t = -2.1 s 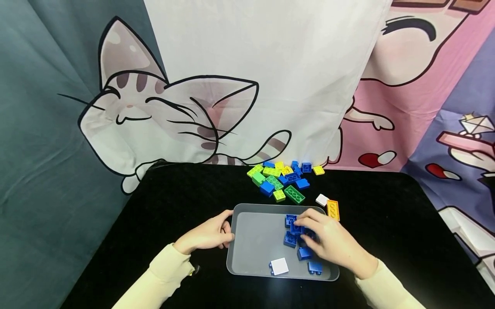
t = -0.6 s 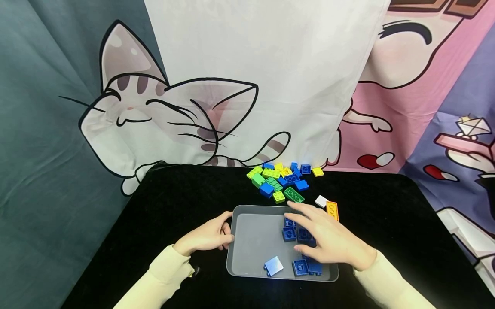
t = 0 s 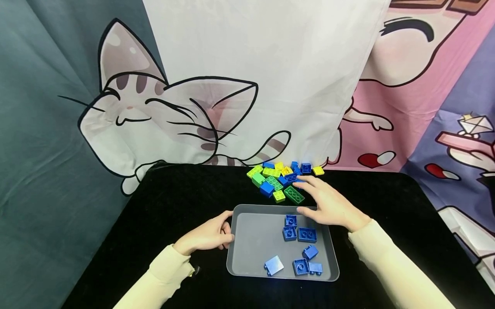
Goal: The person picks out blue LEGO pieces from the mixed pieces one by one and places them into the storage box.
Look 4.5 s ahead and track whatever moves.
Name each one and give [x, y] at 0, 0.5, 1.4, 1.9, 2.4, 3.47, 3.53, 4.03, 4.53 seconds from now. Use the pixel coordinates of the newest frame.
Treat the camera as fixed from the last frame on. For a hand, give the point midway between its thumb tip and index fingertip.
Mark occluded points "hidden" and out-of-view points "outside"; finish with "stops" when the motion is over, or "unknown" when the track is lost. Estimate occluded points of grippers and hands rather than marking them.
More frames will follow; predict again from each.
blue square LEGO brick: [302, 184] [302, 184] [302, 186] [307, 188] [302, 215] [289, 247] stops
right hand: [296, 198] [301, 184] [302, 187] [307, 190] [301, 217] [286, 253] [286, 253] [284, 239] [287, 209]

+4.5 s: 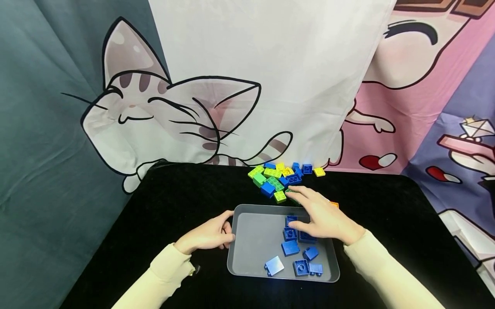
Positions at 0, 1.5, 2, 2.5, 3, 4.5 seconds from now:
blue rectangular LEGO brick: [294, 179] [292, 180] [297, 183] [310, 185] [310, 202] [307, 218]
right hand: [288, 209] [292, 182] [297, 185] [309, 188] [309, 205] [304, 227]

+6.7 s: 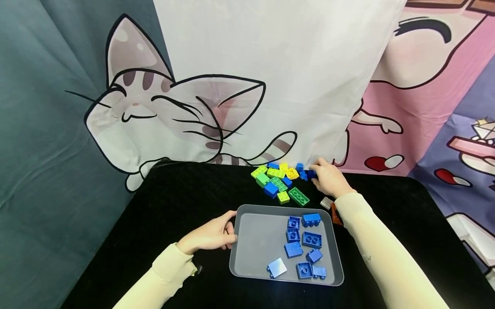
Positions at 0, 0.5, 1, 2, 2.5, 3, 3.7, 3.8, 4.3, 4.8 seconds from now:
blue square LEGO brick: [312, 173] [314, 175] [315, 178] [312, 186] [296, 216] [268, 236] stops
right hand: [312, 174] [317, 176] [316, 180] [314, 193] [297, 221] [287, 234] [292, 222] [294, 217] [299, 193] [302, 180]

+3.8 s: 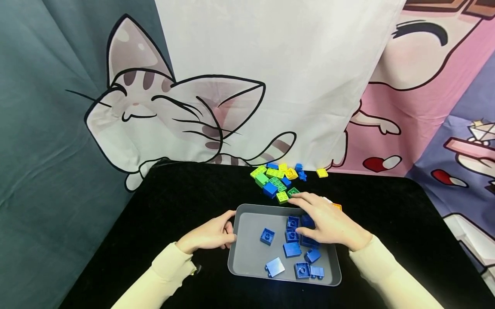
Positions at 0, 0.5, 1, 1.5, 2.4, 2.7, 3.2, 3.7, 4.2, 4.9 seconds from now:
small blue LEGO brick: [302, 176] [302, 176] [302, 176] [302, 176] [312, 190] [306, 205] [303, 233] [305, 252] stops
right hand: [293, 217] [298, 193] [301, 181] [300, 180] [308, 193] [301, 209] [298, 238] [295, 247] [295, 227] [294, 191]

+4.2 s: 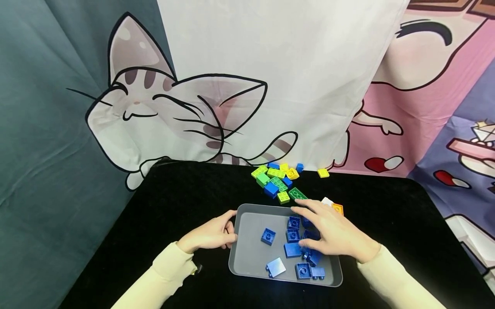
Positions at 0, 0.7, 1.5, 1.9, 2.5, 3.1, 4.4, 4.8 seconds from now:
tiny blue LEGO brick: [300, 167] [300, 167] [299, 170] [301, 169] [309, 177] [319, 212] [321, 235] [321, 235]
left hand: [238, 227] [238, 226] [238, 226] [238, 226] [238, 226] [238, 226] [239, 220] [246, 193]
right hand: [296, 227] [295, 191] [299, 171] [303, 171] [314, 181] [326, 217] [327, 238] [326, 242]

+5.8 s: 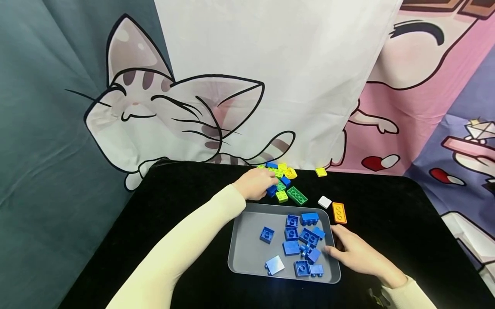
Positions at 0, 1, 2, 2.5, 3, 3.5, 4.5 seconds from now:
blue square LEGO brick: [271, 191] [262, 189] [253, 221] stops
left hand: [271, 189] [263, 189] [258, 217] [264, 206] [273, 196] [284, 183] [289, 188]

